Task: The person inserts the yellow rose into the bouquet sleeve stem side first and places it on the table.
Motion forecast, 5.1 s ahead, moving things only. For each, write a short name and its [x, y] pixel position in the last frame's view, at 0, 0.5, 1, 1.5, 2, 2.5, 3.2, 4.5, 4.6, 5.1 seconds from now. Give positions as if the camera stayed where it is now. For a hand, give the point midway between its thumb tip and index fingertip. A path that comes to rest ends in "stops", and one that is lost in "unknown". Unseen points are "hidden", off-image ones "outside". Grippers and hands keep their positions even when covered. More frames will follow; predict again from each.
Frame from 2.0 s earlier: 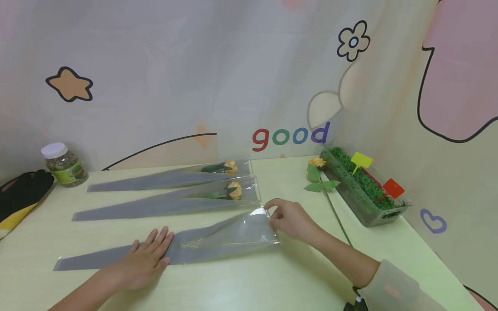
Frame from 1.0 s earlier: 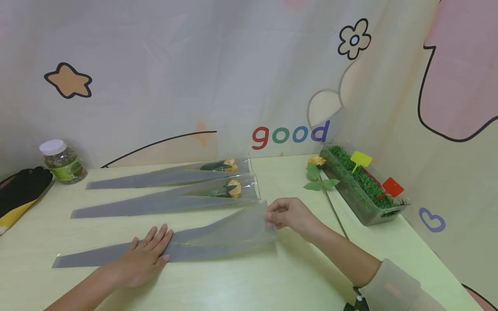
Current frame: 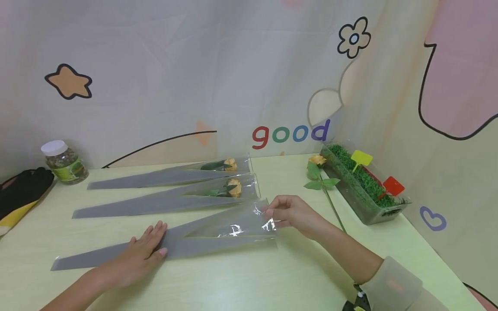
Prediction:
grey and clear bouquet sleeve: [184, 240] [178, 239] [172, 236] [172, 234] [175, 233] stops
left hand: [177, 229] [215, 213] [245, 203] [250, 204] stops
right hand: [268, 211] [266, 210] [262, 208] [262, 208] [263, 208] [267, 198] [269, 209] [322, 178] stops

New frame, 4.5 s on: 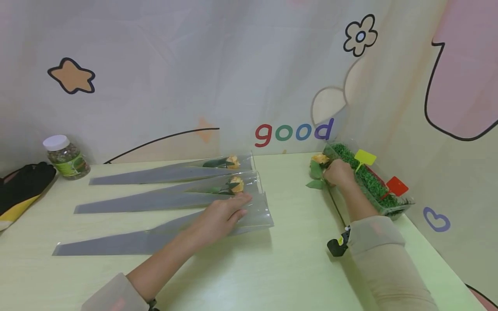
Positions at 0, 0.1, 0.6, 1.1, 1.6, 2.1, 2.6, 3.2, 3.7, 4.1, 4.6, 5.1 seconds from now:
yellow rose with stem: [328, 187] [328, 187] [324, 188] [319, 186] [310, 178] [311, 169] [315, 166] [316, 160] [309, 164] [299, 167] [291, 170] [282, 175]
right hand: [325, 177] [323, 178] [321, 177] [315, 174] [307, 163] [315, 152] [325, 149] [335, 145] [326, 149] [317, 152] [309, 154] [299, 161]

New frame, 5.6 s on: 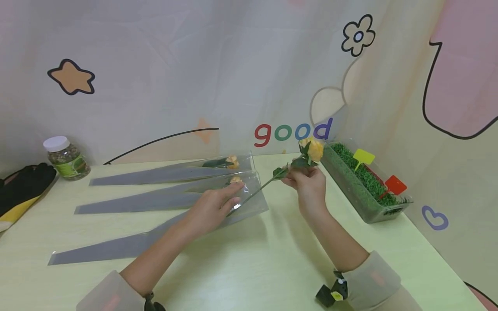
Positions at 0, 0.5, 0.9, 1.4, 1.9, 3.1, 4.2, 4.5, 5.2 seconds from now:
yellow rose with stem: [272, 180] [264, 183] [259, 184] [257, 184] [257, 183] [250, 184] [244, 186] [240, 185] [239, 188]
right hand: [290, 164] [280, 169] [273, 173] [270, 174] [272, 171] [265, 175] [264, 171] [270, 163] [270, 163]

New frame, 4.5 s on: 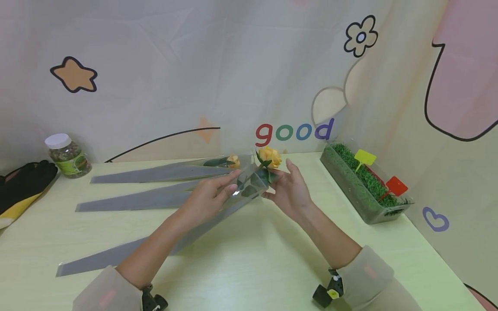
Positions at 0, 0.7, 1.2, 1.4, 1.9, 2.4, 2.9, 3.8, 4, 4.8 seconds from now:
yellow rose with stem: [242, 185] [240, 187] [236, 190] [235, 191] [233, 192] [230, 193] [227, 195] [219, 198] [217, 199] [210, 202]
right hand: [272, 163] [271, 162] [273, 166] [273, 167] [272, 168] [268, 170] [264, 172] [262, 174] [261, 174] [255, 178]

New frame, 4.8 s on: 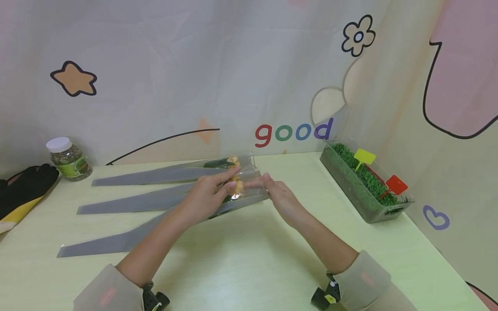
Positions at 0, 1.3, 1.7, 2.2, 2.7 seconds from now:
yellow rose with stem: [209, 203] [209, 208] [211, 210] [211, 213] [212, 216]
left hand: [244, 174] [184, 199] [142, 231] [139, 243] [139, 244]
right hand: [254, 178] [261, 178] [261, 182] [263, 187] [265, 194]

